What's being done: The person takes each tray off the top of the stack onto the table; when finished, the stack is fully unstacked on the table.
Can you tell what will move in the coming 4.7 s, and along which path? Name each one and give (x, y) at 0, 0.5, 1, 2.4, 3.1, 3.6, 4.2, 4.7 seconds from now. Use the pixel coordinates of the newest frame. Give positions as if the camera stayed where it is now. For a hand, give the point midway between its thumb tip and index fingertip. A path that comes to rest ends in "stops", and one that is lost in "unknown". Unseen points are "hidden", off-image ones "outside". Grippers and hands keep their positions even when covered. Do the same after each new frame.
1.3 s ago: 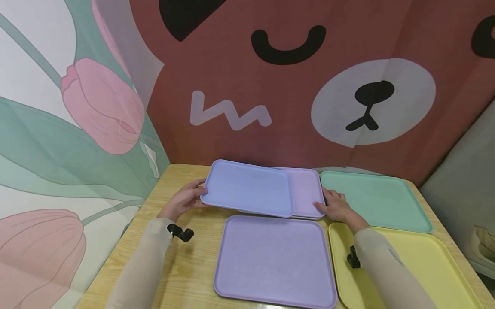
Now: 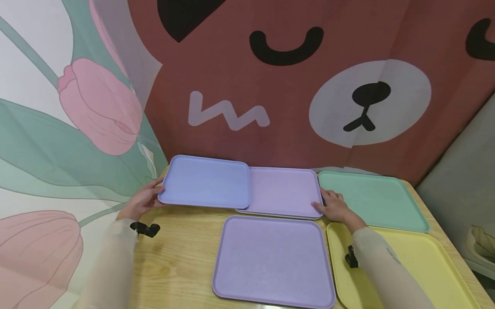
light blue tray: (207, 182) (194, 180) (190, 184) (195, 185) (189, 183) stops
left hand: (166, 183) (152, 182) (149, 183) (168, 184) (206, 182) (226, 185) (237, 188) (240, 191)

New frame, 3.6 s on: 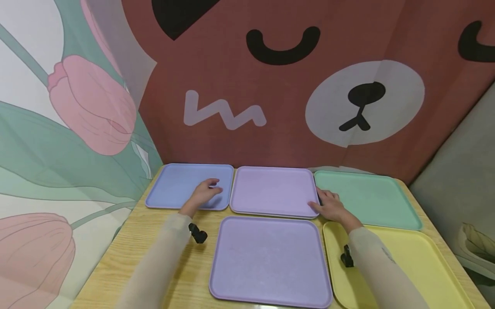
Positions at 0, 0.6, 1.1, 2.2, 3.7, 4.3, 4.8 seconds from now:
pale pinkish-lilac tray: (274, 191) (274, 191) (274, 191) (273, 189) (257, 188) (242, 193) (224, 200)
left hand: (222, 185) (233, 188) (236, 191) (234, 186) (218, 185) (202, 189) (183, 196)

